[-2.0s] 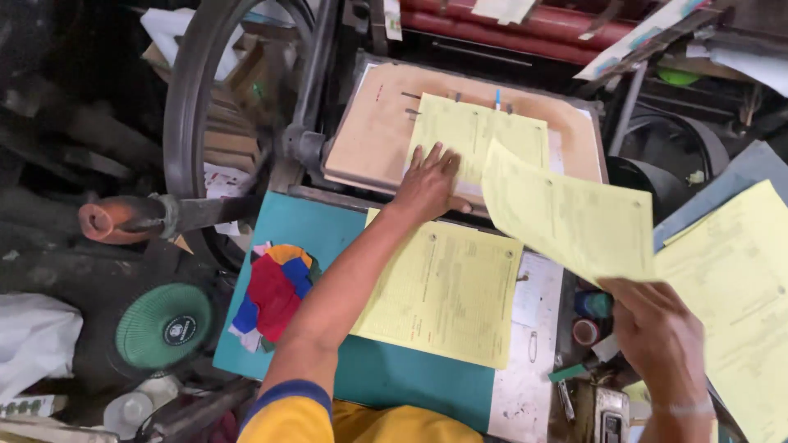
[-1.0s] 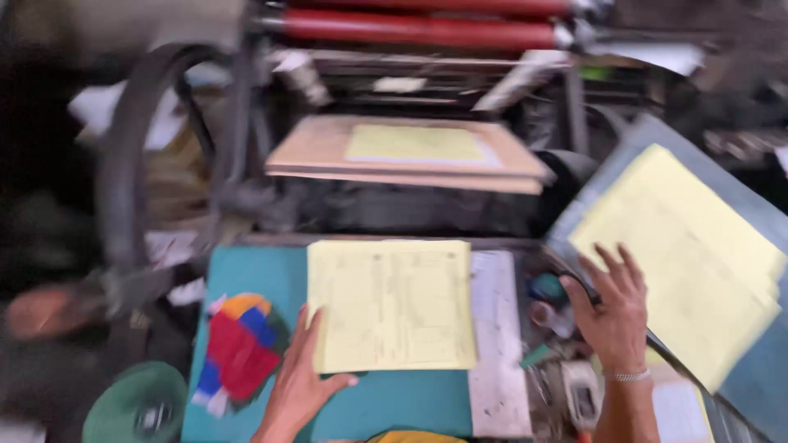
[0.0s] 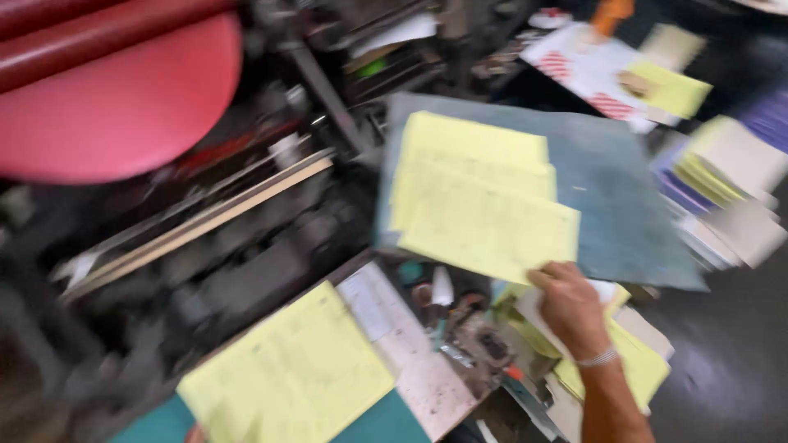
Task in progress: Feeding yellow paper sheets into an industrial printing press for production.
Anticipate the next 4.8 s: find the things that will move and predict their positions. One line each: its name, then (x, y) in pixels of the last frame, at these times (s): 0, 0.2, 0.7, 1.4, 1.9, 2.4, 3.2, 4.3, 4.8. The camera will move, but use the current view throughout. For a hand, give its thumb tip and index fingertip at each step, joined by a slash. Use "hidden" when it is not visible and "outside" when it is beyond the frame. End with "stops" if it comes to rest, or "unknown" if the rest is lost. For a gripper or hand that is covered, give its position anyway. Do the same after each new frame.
yellow printed sheet: (227, 214) (227, 214) (266, 295) (299, 361) (299, 361) (299, 361) (299, 361) hidden hidden
yellow printed sheet: (489, 231) (468, 217) (257, 242) (212, 223) hidden hidden (255, 355) (291, 385) (291, 385)
yellow printed sheet: hidden hidden (467, 199) (467, 199) (460, 225) (457, 236) (256, 242) hidden hidden
yellow printed sheet: hidden hidden hidden hidden hidden hidden (457, 212) (482, 215) (499, 203)
right hand: (550, 290)/(529, 276) (528, 267)/(508, 265) (337, 228)/(327, 232) (375, 271)/(371, 239) (502, 280)/(499, 262) (517, 298)/(508, 278) (317, 226)/(310, 230) (525, 263)/(532, 254) (564, 264)/(555, 262)

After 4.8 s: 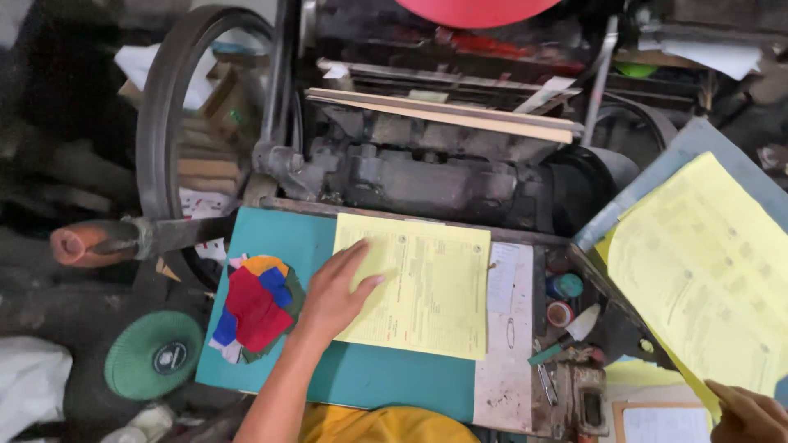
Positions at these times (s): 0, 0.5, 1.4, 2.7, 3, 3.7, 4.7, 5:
yellow printed sheet: hidden (420, 169) (387, 284) (387, 284) (387, 284) hidden hidden hidden
yellow printed sheet: (702, 289) (490, 169) (440, 120) (446, 141) (425, 215) (406, 280) stops
yellow printed sheet: hidden (683, 265) (683, 265) (537, 221) (452, 151) (431, 129) stops
yellow printed sheet: hidden hidden hidden hidden (697, 263) (697, 263) (695, 319) (549, 237)
left hand: (381, 279)/(367, 244) (413, 214)/(410, 183) (361, 356)/(333, 277) (437, 208)/(423, 160) (375, 234)/(383, 219) (355, 335)/(319, 273) (363, 299)/(341, 248) (428, 207)/(416, 158)
right hand: (718, 395)/(710, 385) (558, 219)/(541, 210) (545, 262)/(561, 232) (605, 281)/(594, 271) (526, 181)/(514, 178) (551, 249)/(560, 225) (732, 411)/(712, 401) (615, 300)/(602, 290)

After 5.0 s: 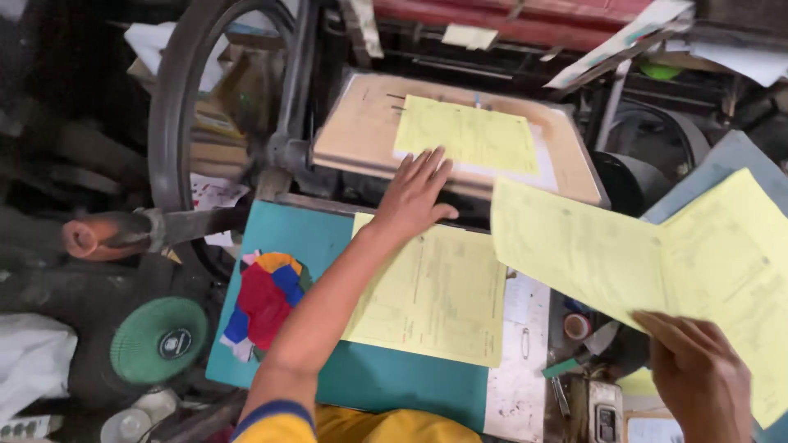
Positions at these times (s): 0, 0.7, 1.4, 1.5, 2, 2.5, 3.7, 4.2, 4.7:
yellow printed sheet: (468, 135) (412, 282) (446, 276) (446, 276) (446, 276) (446, 276) hidden hidden hidden
yellow printed sheet: (581, 252) (469, 132) hidden hidden hidden (481, 142) (439, 279) stops
yellow printed sheet: hidden (701, 286) (700, 270) (699, 274) (675, 269) (650, 264) hidden hidden (476, 126)
yellow printed sheet: hidden hidden hidden hidden hidden hidden (721, 333) (715, 328) (696, 341)
left hand: (455, 214)/(447, 161) (351, 324)/(366, 304) (365, 308)/(341, 259) (367, 309)/(342, 259) (364, 292)/(338, 245) (464, 207)/(457, 162) unknown
right hand: (654, 328)/(639, 316) (525, 165)/(516, 158) (694, 371)/(723, 359) (712, 373)/(720, 363) unknown

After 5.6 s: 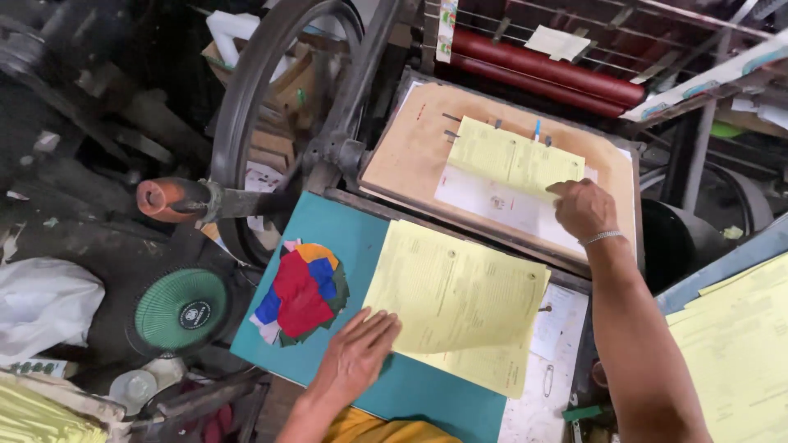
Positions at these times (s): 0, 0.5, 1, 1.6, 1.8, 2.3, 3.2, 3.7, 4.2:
yellow printed sheet: (515, 160) hidden hidden (531, 161) (525, 165) (460, 292) (464, 298) stops
yellow printed sheet: (739, 363) (739, 363) (757, 384) (674, 350) (604, 261) (521, 155) hidden hidden (514, 166)
yellow printed sheet: hidden hidden hidden hidden hidden (746, 357) (752, 381) (762, 402) (624, 273)
left hand: (392, 349)/(397, 319) (408, 359)/(402, 279) (407, 347)/(389, 277) (493, 245)/(495, 214) (492, 229)/(493, 185) (402, 335)/(408, 310) (401, 344)/(381, 277) (388, 291)/(373, 254) (492, 224)/(491, 177)
right hand: (561, 201)/(554, 189) (703, 429)/(735, 413) outside outside/(724, 430) (663, 332)/(649, 320) (565, 199)/(554, 192) outside outside (676, 352)/(661, 338)

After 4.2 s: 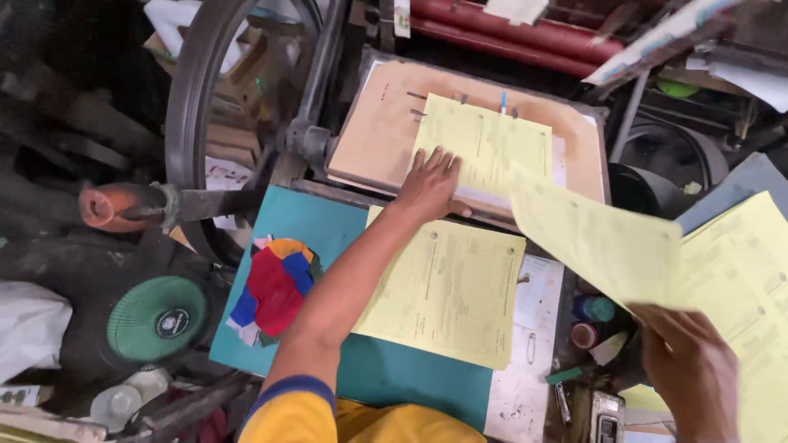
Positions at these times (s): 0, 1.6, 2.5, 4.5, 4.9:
yellow printed sheet: (483, 145) (440, 288) (440, 288) hidden hidden
yellow printed sheet: (597, 244) hidden (470, 157) (443, 290) (443, 290)
yellow printed sheet: hidden (712, 321) (561, 206) hidden (468, 162)
yellow printed sheet: hidden hidden (731, 309) (657, 311) (547, 180)
left hand: (466, 207)/(461, 159) (379, 327)/(348, 277) (452, 216)/(447, 168) (404, 235)/(432, 209) (440, 194)/(446, 183)
right hand: (650, 316)/(636, 304) (727, 442)/(725, 438) (611, 267)/(601, 262) (707, 418)/(700, 399) (601, 240)/(586, 238)

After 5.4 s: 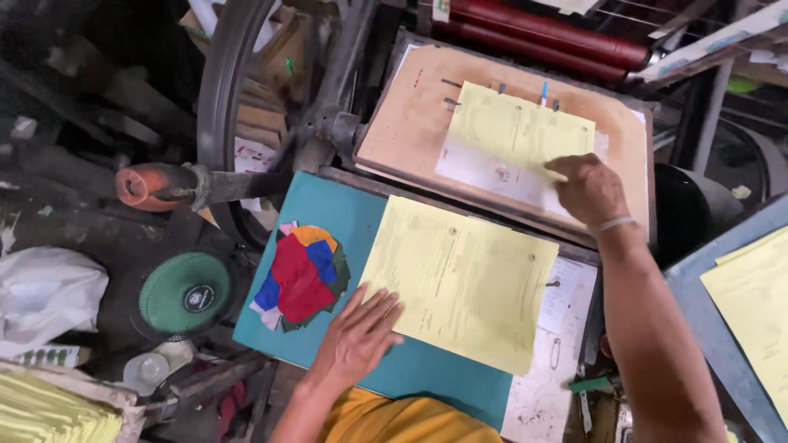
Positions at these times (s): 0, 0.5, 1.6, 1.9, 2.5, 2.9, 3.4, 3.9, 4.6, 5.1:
yellow printed sheet: (520, 133) hidden (540, 126) (520, 139) (458, 273) (459, 272) (459, 272) (459, 272) (459, 272) hidden
yellow printed sheet: (754, 326) (754, 326) (658, 316) (607, 220) (517, 129) hidden hidden hidden (462, 251) (457, 289)
yellow printed sheet: hidden hidden (782, 316) (782, 316) (782, 316) (765, 308) outside (682, 327) (542, 134) (517, 132)
left hand: (390, 336)/(398, 304) (404, 336)/(389, 273) (548, 281)/(562, 264) (491, 206)/(490, 153) (400, 327)/(399, 293) (390, 303)/(363, 256) (432, 284)/(414, 238) (576, 317)/(593, 317) (393, 265)/(408, 248) (402, 345)/(382, 280)
right hand: (558, 182)/(549, 169) (514, 375)/(535, 367) (721, 433)/(708, 414) (685, 307)/(670, 289) (572, 178)/(566, 163) outside (691, 374)/(726, 356) (707, 422)/(698, 402) (598, 188)/(593, 182) (563, 196)/(571, 161)

